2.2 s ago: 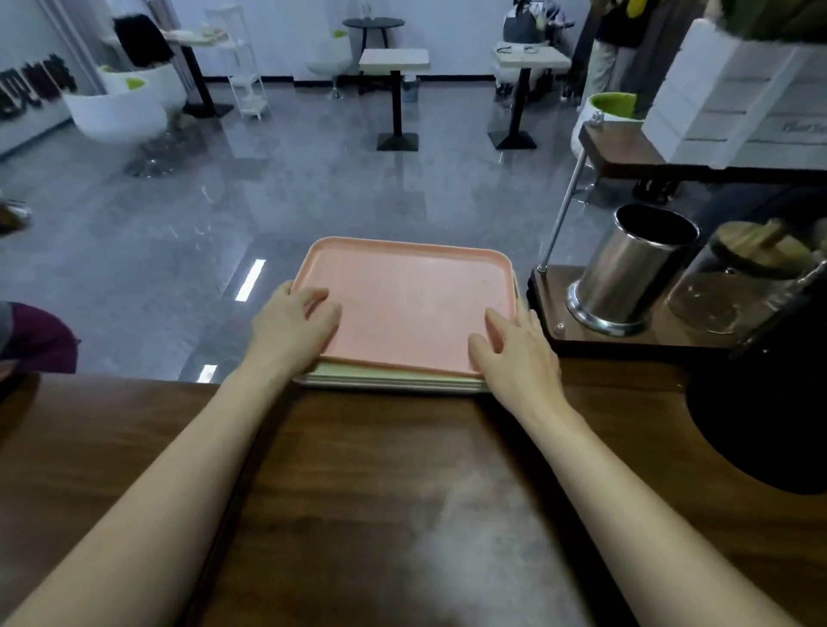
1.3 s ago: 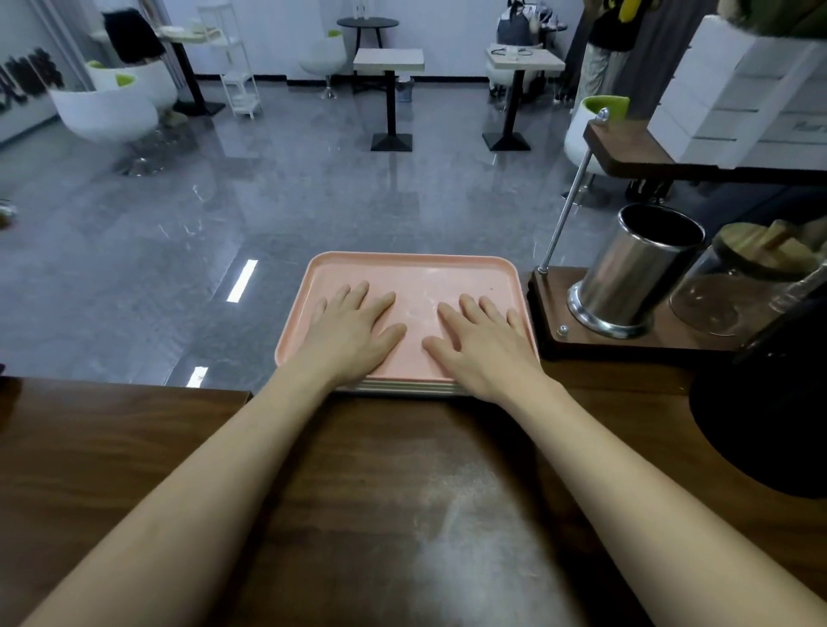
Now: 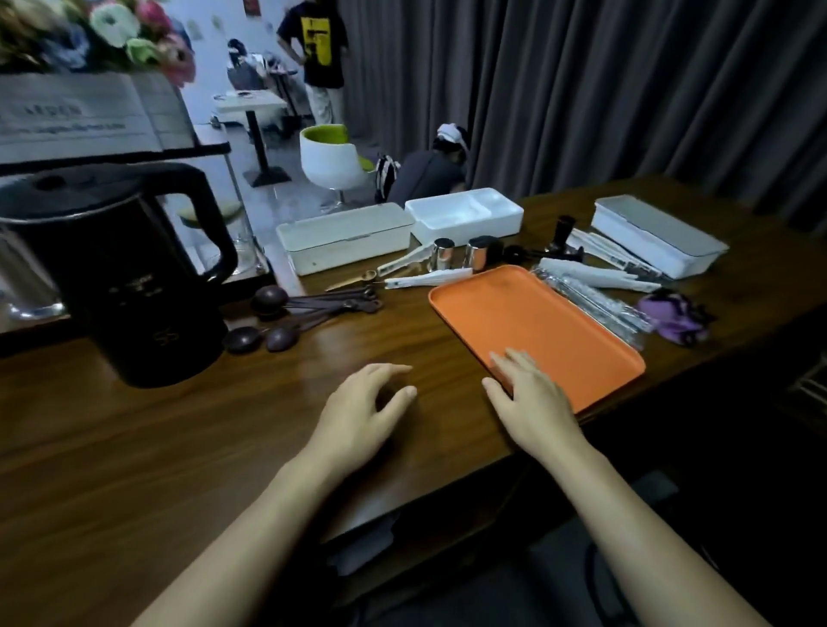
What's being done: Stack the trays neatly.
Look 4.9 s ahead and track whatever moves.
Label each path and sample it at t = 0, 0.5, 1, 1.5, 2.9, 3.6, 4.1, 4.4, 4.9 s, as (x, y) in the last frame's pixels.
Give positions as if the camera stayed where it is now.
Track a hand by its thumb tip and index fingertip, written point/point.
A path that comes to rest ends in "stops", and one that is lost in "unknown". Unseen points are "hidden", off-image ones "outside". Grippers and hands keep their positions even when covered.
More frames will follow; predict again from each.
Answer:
orange tray: (536, 330) (489, 372) (433, 382) (380, 411) outside outside outside outside outside
left hand: (412, 389)/(412, 370) (396, 403)/(388, 382) (365, 433)/(355, 413) (309, 455)/(267, 443) outside outside outside outside outside
right hand: (487, 378)/(491, 352) (503, 448)/(469, 425) (491, 388)/(479, 365) (453, 407)/(450, 380) outside outside outside outside outside

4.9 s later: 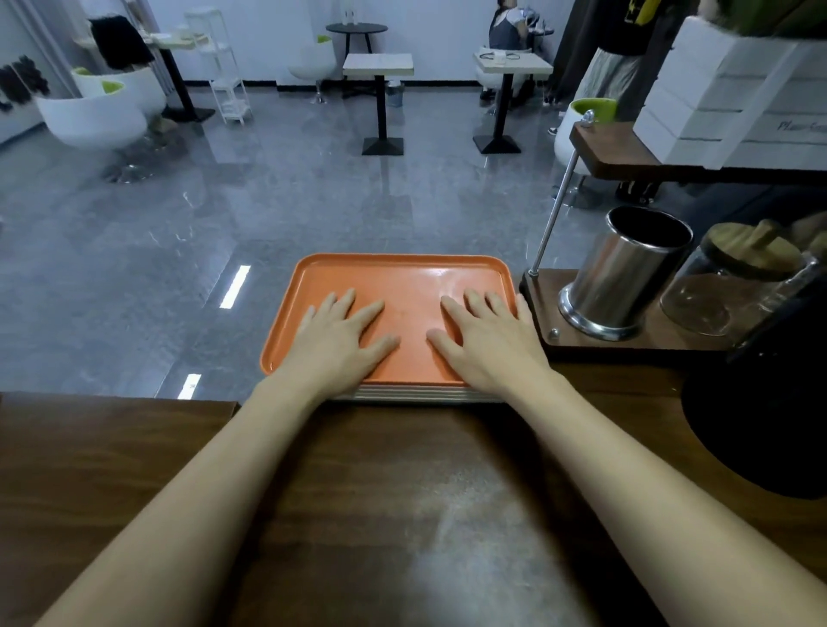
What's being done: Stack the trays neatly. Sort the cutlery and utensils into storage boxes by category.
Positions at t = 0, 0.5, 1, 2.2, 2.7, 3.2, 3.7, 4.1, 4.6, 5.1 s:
left hand: (395, 333)/(379, 295) (480, 408)/(474, 378) outside outside outside outside outside outside outside outside
right hand: (433, 327)/(447, 297) (567, 446)/(552, 401) outside outside outside outside outside outside outside outside

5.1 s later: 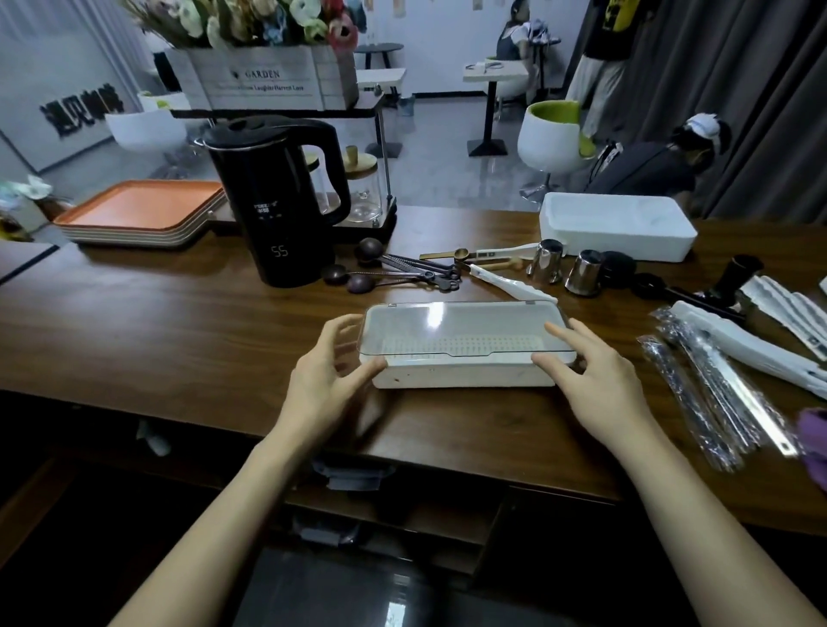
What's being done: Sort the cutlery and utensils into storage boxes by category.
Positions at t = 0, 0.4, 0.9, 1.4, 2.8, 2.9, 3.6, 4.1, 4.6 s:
white storage box with clear hinged lid: (465, 344) (471, 340) (495, 355) (522, 369) (570, 345) (572, 345) (586, 364) (591, 365) (593, 366)
white tongs with metal hinge: (756, 345) (756, 345) (756, 345) (756, 345) (756, 345) (739, 344) (676, 323) (562, 368) (565, 362)
left hand: (385, 360)/(367, 322) (397, 361)/(394, 325) (438, 391)/(429, 325) (478, 422)/(436, 311) (535, 382)/(490, 309) (543, 383)/(489, 304) (541, 384)/(507, 315) (535, 384)/(509, 318) (533, 382)/(513, 315)
right hand: (534, 353)/(545, 320) (541, 336)/(550, 308) (558, 347)/(616, 316) (587, 369)/(608, 340) (777, 376)/outside (785, 378)/outside (705, 338)/(700, 302) (594, 377)/(575, 354) (603, 381)/(581, 352)

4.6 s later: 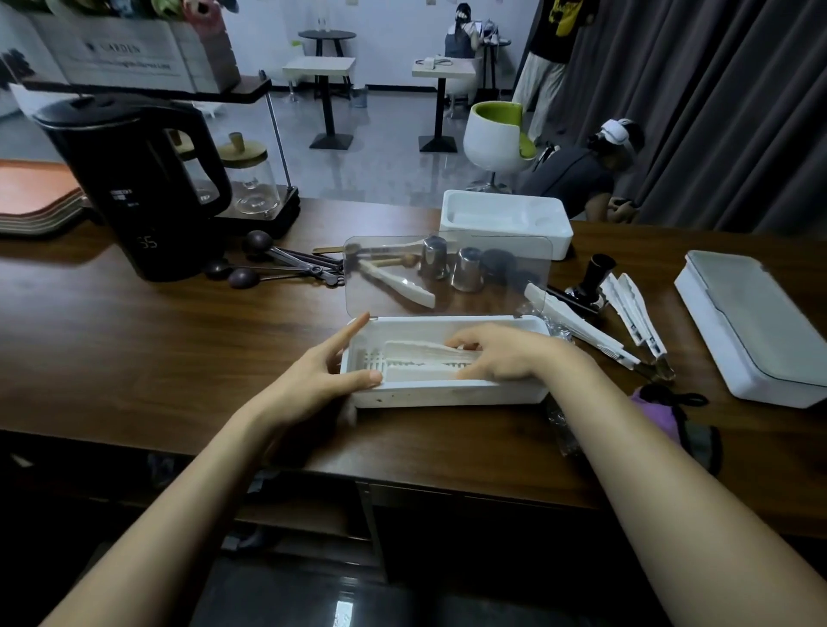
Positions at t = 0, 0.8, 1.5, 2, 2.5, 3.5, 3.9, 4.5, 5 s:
white tongs with metal hinge: (607, 324) (607, 324) (607, 324) (627, 325) (612, 372) (448, 300) (407, 339) (441, 366) (451, 364)
left hand: (380, 377)/(371, 311) (380, 377)/(369, 312) (411, 379)/(375, 308) (408, 380)/(377, 307) (404, 377)/(376, 308) (402, 381)/(375, 308) (406, 382)/(386, 321) (401, 378)/(372, 307) (402, 379)/(375, 306)
right hand: (455, 374)/(444, 346) (497, 368)/(458, 341) (604, 352)/(653, 308) (638, 346)/(676, 305) (646, 401)/(640, 366) (464, 328)/(459, 294) (426, 365)/(417, 337) (460, 379)/(460, 365) (467, 368)/(473, 354)

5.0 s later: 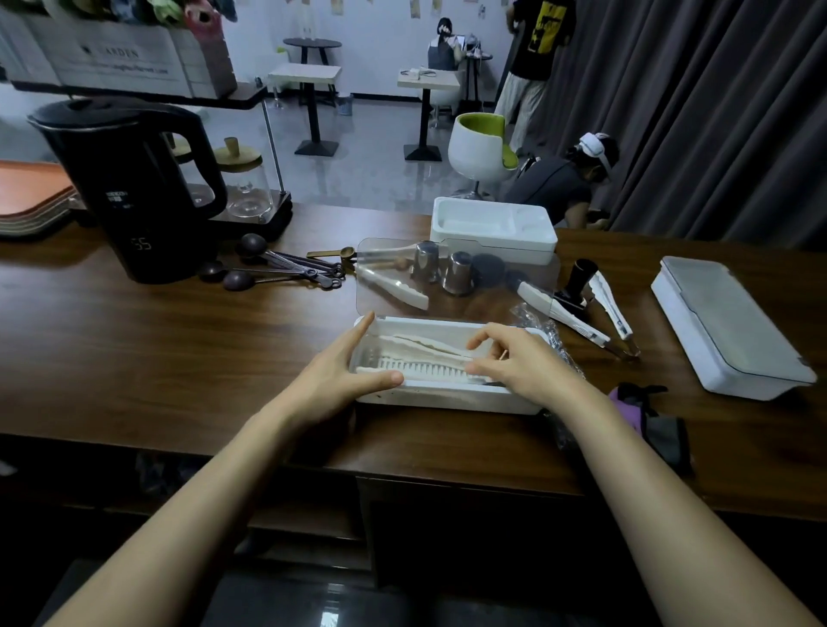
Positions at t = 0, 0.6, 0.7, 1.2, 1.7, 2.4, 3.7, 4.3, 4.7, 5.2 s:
white storage box with clear hinged lid: (452, 366) (453, 364) (454, 364) (457, 363) (456, 363) (453, 366) (448, 365) (449, 365) (447, 368) (429, 372)
white tongs with metal hinge: (592, 314) (592, 314) (592, 314) (582, 310) (615, 307) (526, 338) (430, 361) (433, 370) (434, 374) (432, 379)
left hand: (401, 375)/(373, 307) (412, 374)/(377, 306) (406, 375)/(379, 306) (410, 375)/(380, 304) (409, 375)/(379, 305) (405, 376)/(376, 308) (398, 374)/(368, 309) (400, 372)/(368, 307) (398, 372)/(369, 307) (375, 379)/(351, 309)
right hand: (462, 365)/(467, 351) (601, 322)/(602, 325) (608, 321)/(614, 318) (575, 332)/(623, 293) (623, 337)/(663, 302) (540, 366)/(541, 348) (437, 370)/(433, 355) (434, 367)/(436, 364) (479, 361)/(465, 362) (476, 363)/(462, 357)

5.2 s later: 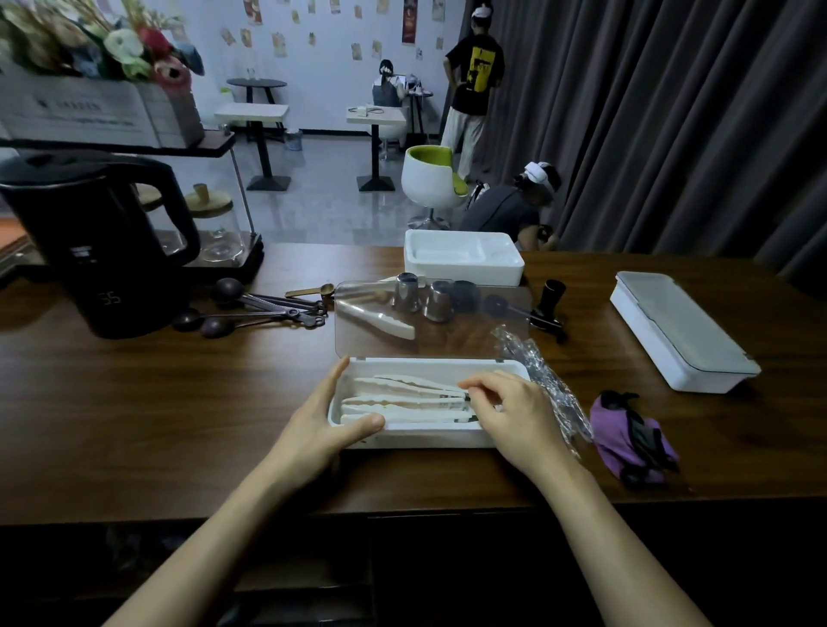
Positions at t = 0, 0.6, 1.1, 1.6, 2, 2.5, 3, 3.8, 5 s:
white storage box with clear hinged lid: (432, 402) (307, 383) (249, 348) (244, 341) stops
white tongs with metal hinge: (416, 406) (291, 389) stops
white tongs with metal hinge: (371, 310) (371, 310) (371, 310) (371, 310) (367, 307) (358, 298) (339, 266) (282, 203) (258, 329)
left hand: (381, 415)/(348, 347) (249, 400)/(224, 340) (190, 360)/(176, 308) (180, 352)/(174, 305) (181, 351)/(173, 302) (179, 349)/(175, 302) (181, 351)/(174, 302) (184, 351)/(175, 302) (192, 352)/(162, 284)
right hand: (474, 388)/(459, 384) (421, 319)/(412, 320) (349, 273)/(349, 268) (333, 303)/(340, 280) (343, 310)/(339, 281) (336, 308)/(324, 283) (329, 274)/(327, 242) (262, 202)/(261, 160) (263, 328)/(259, 313)

